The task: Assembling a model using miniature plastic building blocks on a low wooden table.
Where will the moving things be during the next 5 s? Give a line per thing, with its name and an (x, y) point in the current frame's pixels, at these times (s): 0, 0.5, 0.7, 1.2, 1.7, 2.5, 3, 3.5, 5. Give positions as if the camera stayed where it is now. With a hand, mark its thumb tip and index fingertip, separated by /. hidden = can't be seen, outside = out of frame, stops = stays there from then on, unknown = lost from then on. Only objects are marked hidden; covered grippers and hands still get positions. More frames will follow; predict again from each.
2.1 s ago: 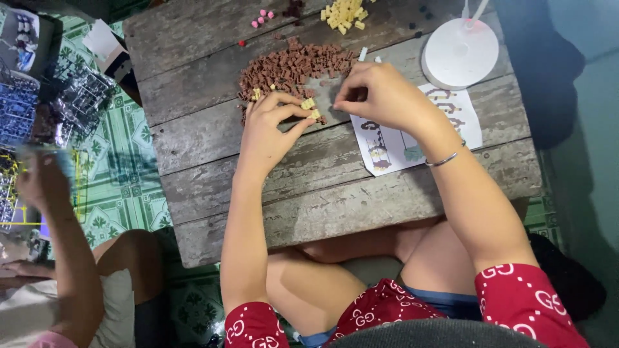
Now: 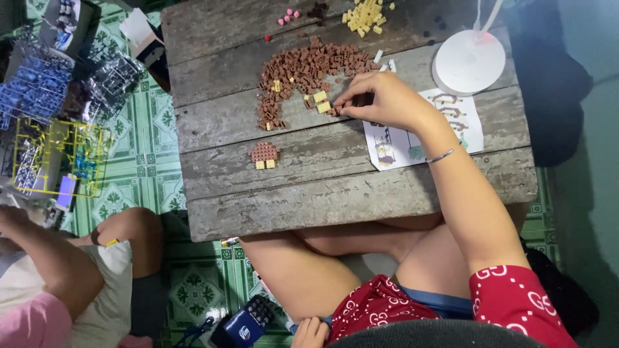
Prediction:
right hand: (341, 112)/(334, 107) (340, 114)/(332, 108) (338, 115)/(335, 107) (341, 116)/(337, 107) (340, 115)/(336, 107) (341, 113)/(336, 105) (340, 115)/(337, 107) (342, 114)/(338, 106) (393, 26)/(382, 21)

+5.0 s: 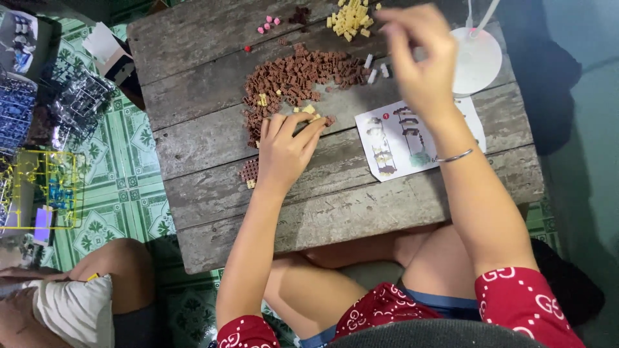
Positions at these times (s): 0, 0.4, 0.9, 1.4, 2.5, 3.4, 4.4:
left hand: (319, 128)/(321, 119) (334, 135)/(322, 123) (330, 134)/(324, 123) (325, 133)/(322, 126) stops
right hand: (387, 29)/(374, 24) (348, 94)/(346, 81) (342, 98)/(346, 87) (336, 114)/(331, 107) (338, 121)/(335, 112) (338, 125)/(334, 116) (320, 110)/(318, 96)

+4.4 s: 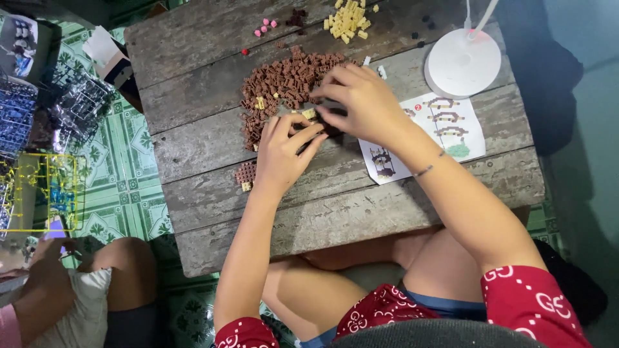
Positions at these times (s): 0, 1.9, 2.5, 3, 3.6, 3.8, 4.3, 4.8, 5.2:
left hand: (323, 134)/(320, 126) outside (324, 134)/(326, 125) (323, 129)/(325, 123) stops
right hand: (318, 112)/(317, 98) (334, 113)/(330, 105) (336, 119)/(334, 110) (335, 118)/(332, 110) (334, 115)/(331, 107) (334, 116)/(330, 107) (334, 115)/(330, 107) (334, 118)/(332, 111) (333, 115)/(331, 114)

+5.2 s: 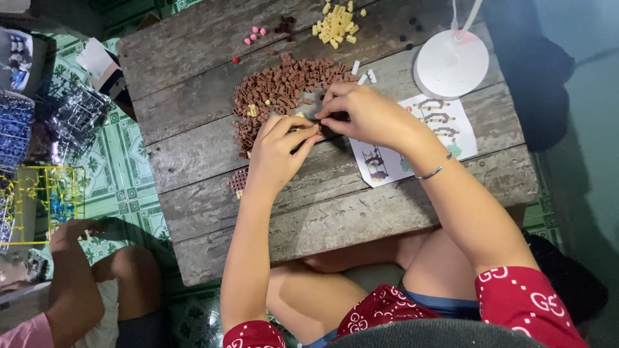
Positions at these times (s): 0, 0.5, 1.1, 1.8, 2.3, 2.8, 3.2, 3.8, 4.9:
pale yellow block: hidden (301, 130) (312, 142) (313, 141) (313, 141) (313, 141) (313, 137) (314, 137) (306, 123)
pale yellow block: hidden (313, 139) (323, 139) stops
tiny brown block: hidden hidden hidden hidden (285, 124) (296, 132) (295, 135) (290, 134) (297, 120)
left hand: (317, 134)/(316, 131) (320, 139)/(320, 131) (317, 147)/(322, 133) (309, 152)/(310, 129) (289, 135)/(281, 117) (298, 143)/(299, 131) (295, 139)/(296, 133) (291, 145)/(292, 129) (298, 127)/(295, 111)
right hand: (326, 121)/(324, 120) (326, 117)/(322, 115) (326, 115)/(325, 112) (331, 105)/(323, 103) (340, 80)/(332, 74) (325, 134)/(322, 124) (317, 146)/(318, 129) (318, 145)/(316, 128) (309, 128)/(307, 115)

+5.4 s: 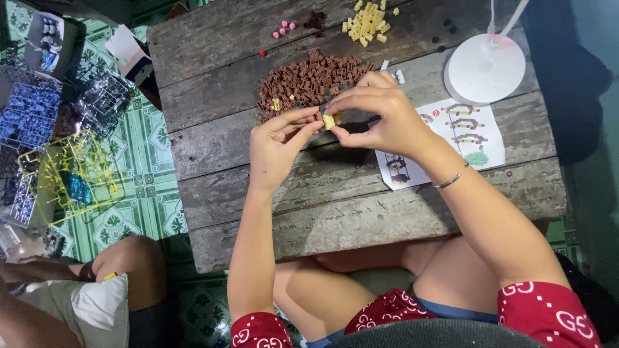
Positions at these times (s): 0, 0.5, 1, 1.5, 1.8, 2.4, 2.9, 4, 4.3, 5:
left hand: (318, 123)/(317, 106) (319, 124)/(317, 106) (320, 125)/(318, 107) (325, 121)/(318, 104) (319, 120)/(313, 104) (285, 106)/(283, 87) (302, 110)/(303, 99) (308, 110)/(307, 98) stops
right hand: (331, 126)/(331, 112) (331, 126)/(332, 113) (331, 126)/(331, 114) (329, 126)/(332, 117) (333, 119)/(329, 109) (342, 109)/(342, 90) (324, 108)/(326, 101) (324, 105)/(322, 98) stops

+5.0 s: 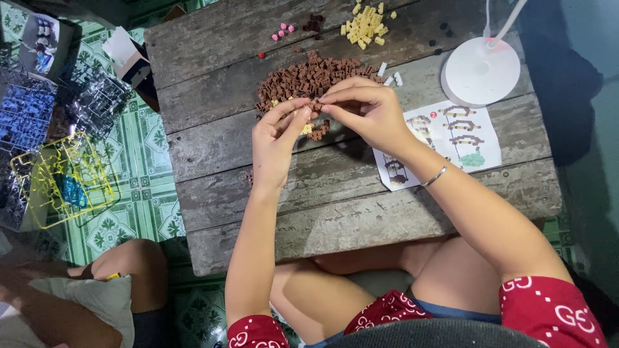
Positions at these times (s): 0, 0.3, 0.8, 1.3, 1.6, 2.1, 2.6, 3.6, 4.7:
left hand: (308, 110)/(308, 97) (308, 110)/(308, 98) (308, 111)/(309, 99) (319, 113)/(310, 102) (318, 112)/(310, 101) (311, 114)/(306, 100) (296, 109)/(292, 96) (312, 118)/(307, 99) (318, 113)/(301, 91)
right hand: (326, 104)/(322, 98) (326, 104)/(323, 98) (324, 106)/(322, 100) (325, 109)/(321, 105) (326, 114)/(322, 108) (346, 82)/(341, 79) (398, 36)/(385, 32) (342, 84)/(342, 77) (328, 116)/(326, 105)

